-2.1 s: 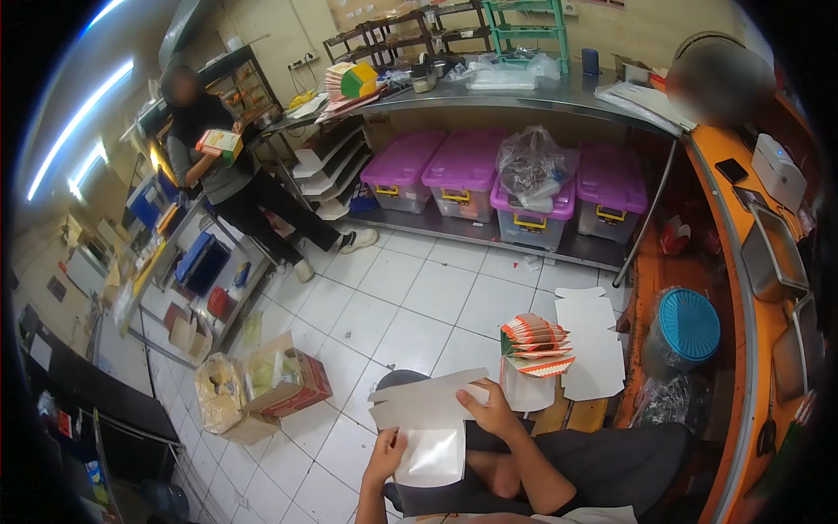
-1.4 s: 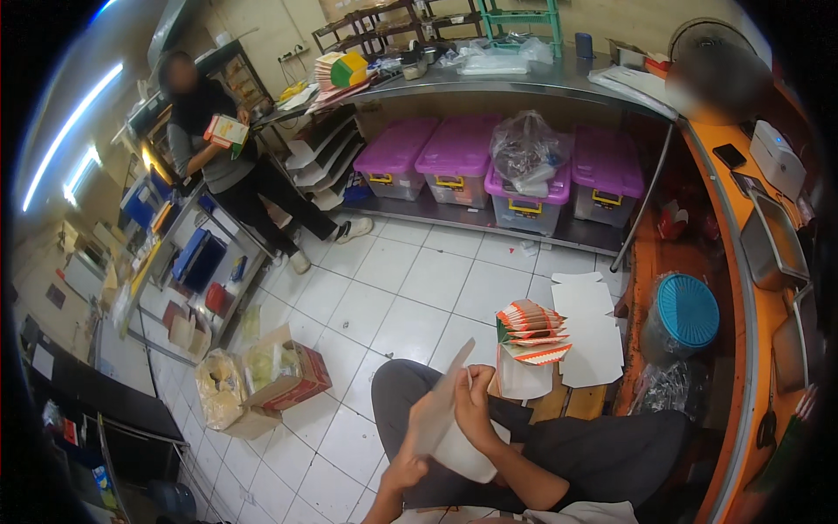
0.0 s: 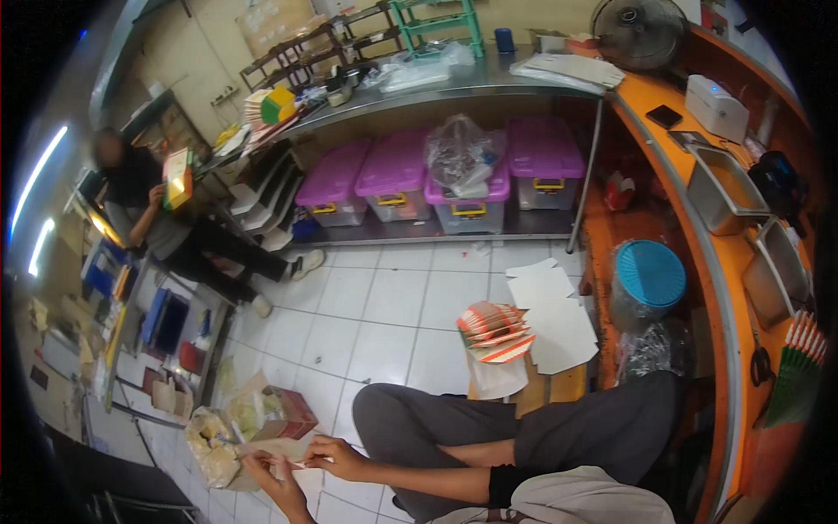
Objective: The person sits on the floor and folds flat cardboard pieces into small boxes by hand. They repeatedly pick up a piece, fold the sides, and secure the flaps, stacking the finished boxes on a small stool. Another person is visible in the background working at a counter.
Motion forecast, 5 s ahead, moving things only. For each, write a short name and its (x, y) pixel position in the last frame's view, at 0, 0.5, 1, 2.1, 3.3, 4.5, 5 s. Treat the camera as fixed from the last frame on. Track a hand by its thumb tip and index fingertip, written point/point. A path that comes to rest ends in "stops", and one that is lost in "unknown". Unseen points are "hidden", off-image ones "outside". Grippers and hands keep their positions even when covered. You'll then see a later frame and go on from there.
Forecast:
folded printed cardboard box: (288, 465) (356, 505) (348, 505) (330, 494) (343, 500) (349, 523) outside
left hand: (282, 460)/(270, 452) (328, 485)/(321, 486) (321, 480)/(320, 474) (331, 471)/(333, 476) (344, 473)/(341, 471) (324, 504)/(325, 499) (337, 515)/(339, 508)
right hand: (311, 464)/(314, 460) (343, 488)/(345, 485) (338, 481)/(344, 478) (338, 469)/(345, 471) (344, 471)/(351, 471) (351, 502)/(344, 487) (354, 506)/(333, 499)

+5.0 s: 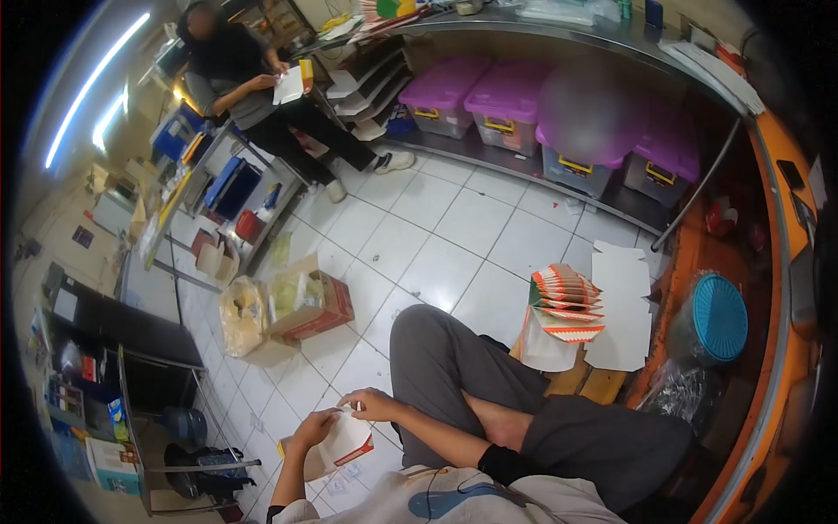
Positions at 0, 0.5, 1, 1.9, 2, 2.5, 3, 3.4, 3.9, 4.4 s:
folded printed cardboard box: (338, 443) (342, 445) (337, 426) (482, 370) (487, 375) (485, 375) (458, 377) (455, 381) (482, 409) (569, 366)
left hand: (335, 419)/(339, 412) (334, 405)/(335, 410) (334, 389)/(332, 389) (421, 356)/(426, 369) (429, 357)/(438, 366) (451, 370)/(441, 380) (463, 387)/(442, 348) (452, 391)/(450, 346) (466, 367)/(467, 356) (525, 376)/(531, 264)
right hand: (354, 416)/(337, 403) (348, 408)/(349, 407) (353, 383)/(357, 380) (445, 354)/(443, 346) (450, 362)/(453, 353) (460, 370)/(454, 357) (455, 369)/(449, 370) (442, 383)/(439, 368) (496, 363)/(504, 358) (572, 352)/(585, 332)

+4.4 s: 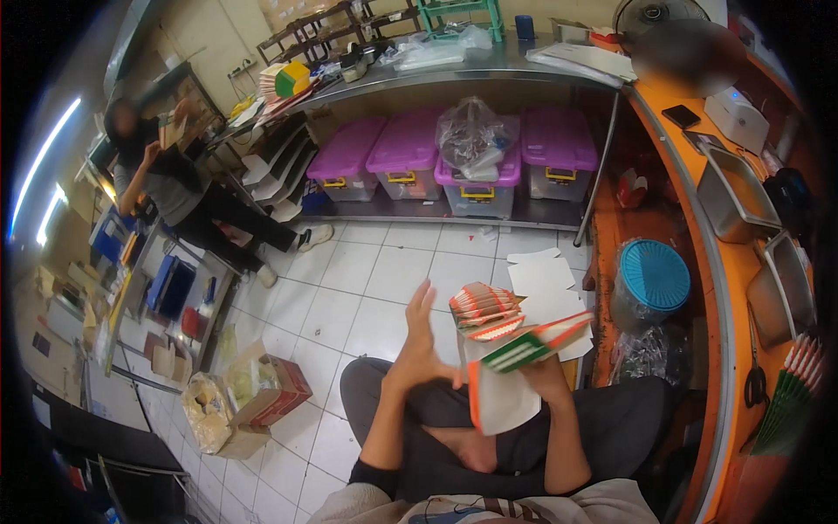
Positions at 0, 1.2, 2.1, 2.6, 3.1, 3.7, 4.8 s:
folded printed cardboard box: (513, 371) (499, 352) (489, 343) (489, 338) (495, 353) (498, 360) (498, 360)
nested stack of folded boxes: (486, 316) (498, 331) (488, 327) (487, 323) (487, 332) (490, 339) (490, 339)
flat die-cut cardboard sheet: (547, 295) (547, 295) (547, 295) (547, 295) (553, 302) (581, 259) (320, 348)
left hand: (468, 390)/(441, 292) (495, 338)/(490, 305) (490, 329)/(477, 304) (488, 317)/(477, 303) (488, 345)/(455, 299) (434, 338)/(415, 312) (368, 403)/(373, 395)
right hand: (510, 357)/(517, 337) (504, 342)/(514, 326) (532, 300)/(508, 294) (535, 290)/(513, 293) (528, 343)/(549, 326) (612, 296)/(607, 294) (384, 391)/(383, 377)

